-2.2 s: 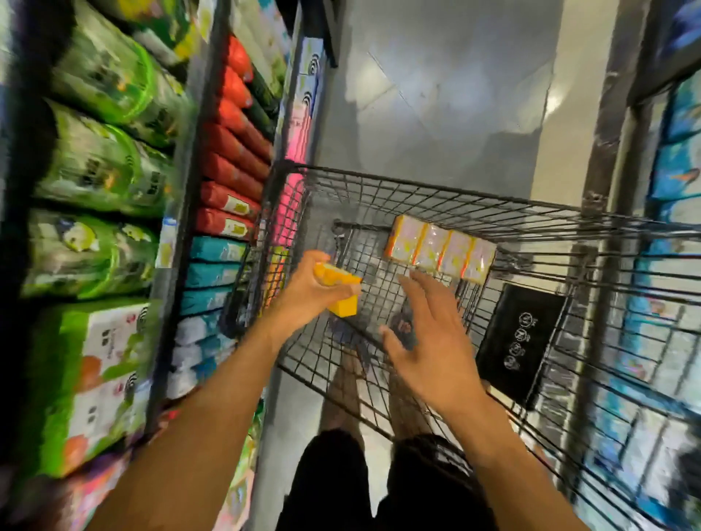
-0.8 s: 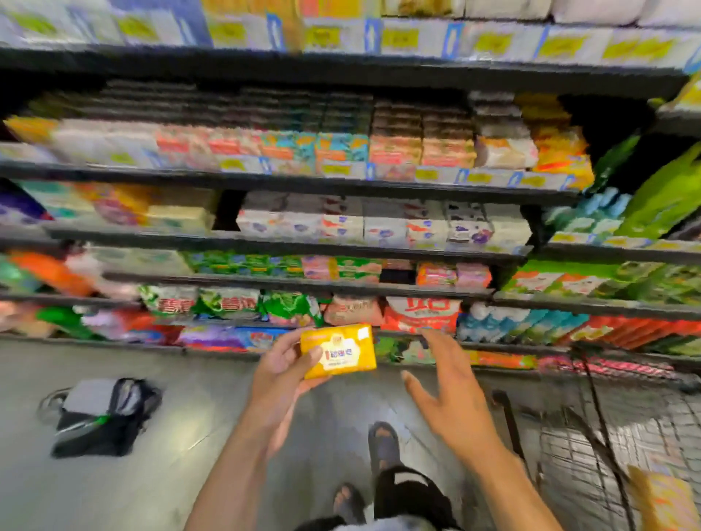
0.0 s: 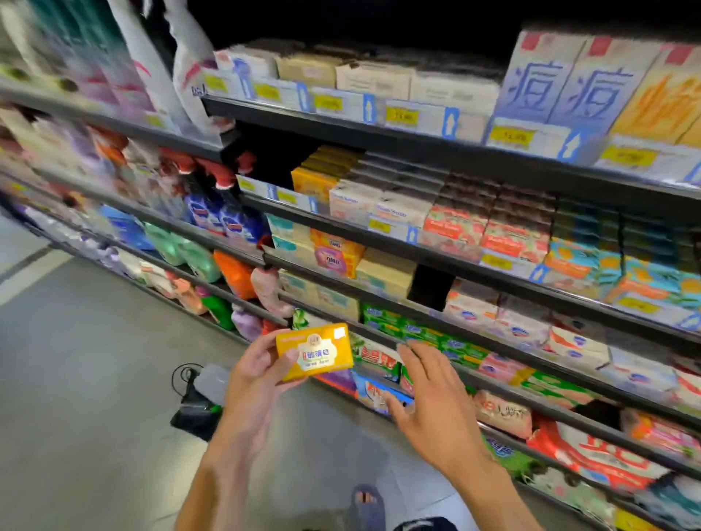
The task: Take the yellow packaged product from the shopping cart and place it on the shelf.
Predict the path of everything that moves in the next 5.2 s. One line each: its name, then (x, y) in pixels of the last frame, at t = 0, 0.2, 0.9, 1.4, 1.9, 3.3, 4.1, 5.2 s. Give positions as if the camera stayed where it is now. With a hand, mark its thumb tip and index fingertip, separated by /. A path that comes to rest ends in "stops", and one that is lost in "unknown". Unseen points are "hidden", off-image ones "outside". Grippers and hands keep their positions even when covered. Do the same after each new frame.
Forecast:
yellow soap box: (314, 351) (275, 319) (254, 189) (287, 169) (292, 175) (306, 188) (305, 186) hidden
left hand: (295, 354)/(293, 336) (257, 324)/(259, 306) (246, 197)/(251, 175) (281, 171)/(283, 149) (291, 175)/(289, 152) (298, 189)/(304, 170) (267, 233)/(279, 211) outside
right hand: (389, 392)/(402, 349) (347, 360)/(364, 322) (320, 241)/(326, 205) (336, 225)/(346, 191) (337, 226)/(349, 193) (339, 226)/(350, 190) (337, 250)/(352, 214) outside

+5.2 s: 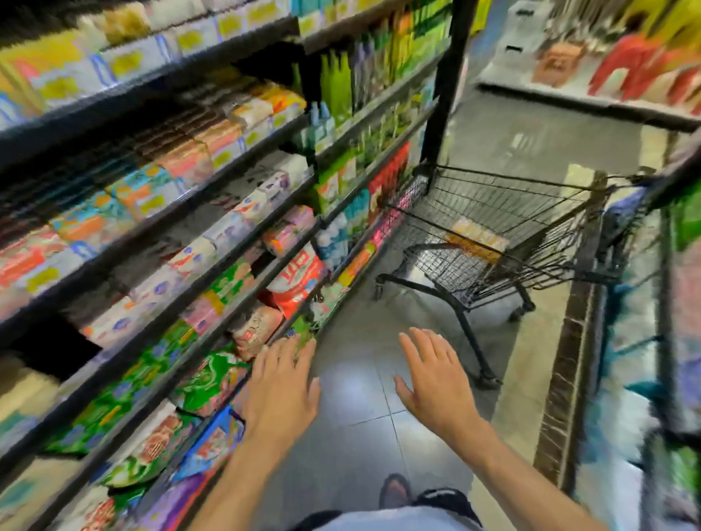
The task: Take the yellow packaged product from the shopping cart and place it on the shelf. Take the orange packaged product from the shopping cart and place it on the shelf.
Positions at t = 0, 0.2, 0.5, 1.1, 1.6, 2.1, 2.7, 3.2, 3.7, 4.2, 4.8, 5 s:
orange OMO soap pack: (471, 237) (471, 237) (471, 237) (471, 237) (471, 237) (471, 237) (471, 237) (471, 237) (467, 241) (462, 250) (473, 245) (480, 233)
left hand: (315, 384)/(307, 349) (368, 354)/(361, 320) (423, 311)/(415, 285) (448, 223)/(447, 205) (456, 188)/(458, 173) (469, 176)/(470, 167) (462, 210)/(463, 206) (458, 233)/(461, 218) (464, 232)/(461, 222) (454, 239)/(462, 225) (457, 239)/(467, 223) (461, 228)/(457, 214)
right hand: (396, 379)/(406, 340) (449, 368)/(463, 332) (499, 341)/(518, 311) (498, 239)/(517, 223) (497, 205)/(516, 194) (493, 197)/(505, 190) (478, 224)/(489, 217) (464, 240)/(477, 226) (461, 246)/(474, 231) (455, 254)/(470, 243) (466, 247)/(483, 238) (472, 231)/(488, 228)

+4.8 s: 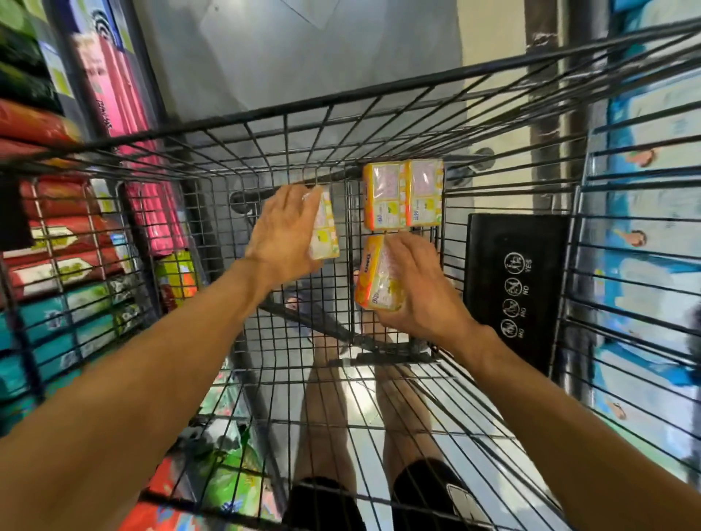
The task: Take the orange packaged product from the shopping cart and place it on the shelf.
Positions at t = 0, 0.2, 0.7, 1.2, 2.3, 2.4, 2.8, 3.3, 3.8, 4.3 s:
orange OMO soap pack: (318, 224) (303, 260) (177, 516) outside outside outside outside outside outside outside
orange OMO soap pack: (379, 274) (390, 290) (340, 526) outside hidden hidden outside outside outside outside
left hand: (330, 260)/(316, 184) (332, 296)/(282, 218) outside/(93, 455) unknown
right hand: (373, 313)/(390, 237) (377, 335)/(399, 247) outside/(334, 383) unknown

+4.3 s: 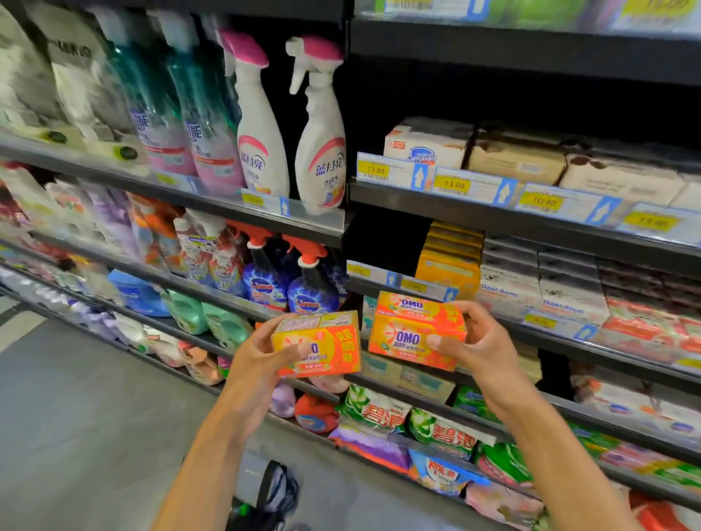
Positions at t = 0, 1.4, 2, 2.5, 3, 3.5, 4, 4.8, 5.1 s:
orange OMO soap pack: (318, 344) (318, 305) (329, 307) (346, 295) (360, 284) (394, 254) (386, 242) (385, 248) (386, 248)
orange OMO soap pack: (417, 331) (379, 240) (381, 249) (391, 239) (360, 237) stops
left hand: (311, 353)/(304, 321) (309, 308)/(312, 277) (321, 306)/(323, 277) (338, 297)/(338, 267) (351, 283)/(348, 252) (353, 296)/(357, 262) stops
right hand: (430, 340)/(439, 310) (389, 244)/(409, 218) (392, 249)/(407, 224) (401, 242)/(413, 213) (375, 286)/(376, 256) (408, 267)/(415, 226) (397, 246)/(405, 212) (394, 253)/(403, 220) (393, 255)/(403, 224)

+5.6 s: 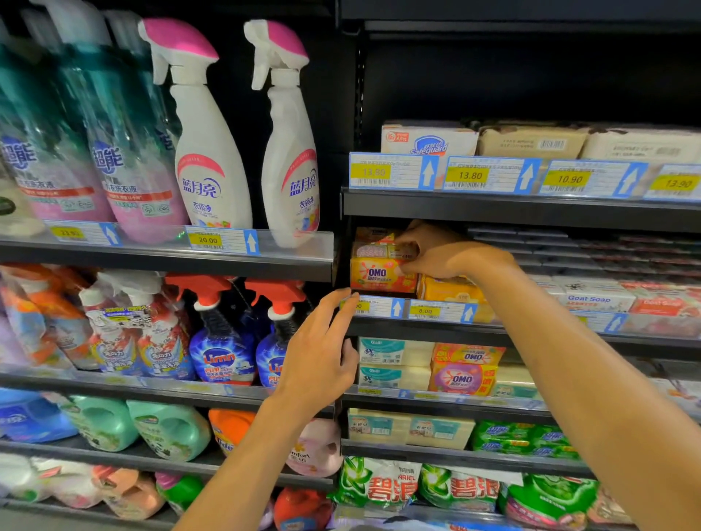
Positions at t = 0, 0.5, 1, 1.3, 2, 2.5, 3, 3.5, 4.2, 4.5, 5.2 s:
left hand: (348, 341)/(355, 298) (347, 345)/(353, 298) (364, 406)/(376, 352) (477, 494)/(488, 438) outside outside outside outside outside outside outside
right hand: (396, 269)/(395, 241) (402, 272)/(396, 233) (472, 351)/(486, 309) outside/(657, 521) unknown

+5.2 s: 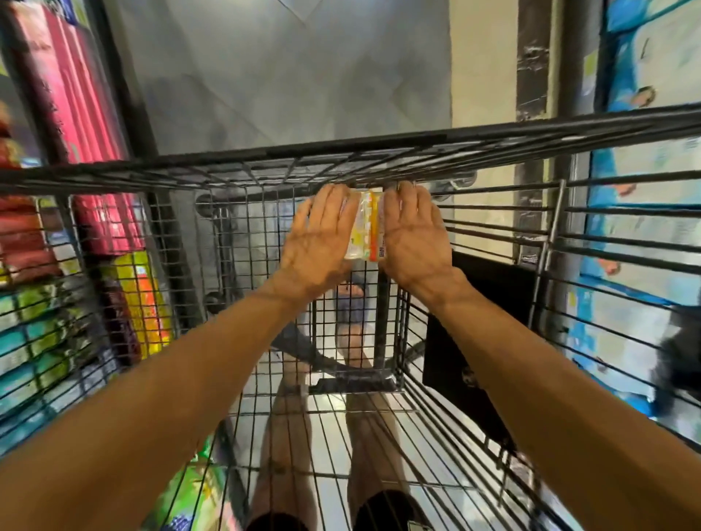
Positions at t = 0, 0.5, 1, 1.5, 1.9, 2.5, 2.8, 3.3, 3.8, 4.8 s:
orange OMO soap pack: (352, 224) (306, 270) (76, 469) outside hidden outside outside outside outside outside
orange OMO soap pack: (384, 224) (362, 257) (223, 483) hidden hidden hidden outside outside outside outside
left hand: (358, 243)/(347, 194) (331, 308)/(284, 230) outside/(26, 382) unknown
right hand: (379, 252)/(392, 187) (343, 304)/(364, 217) outside/(199, 409) unknown

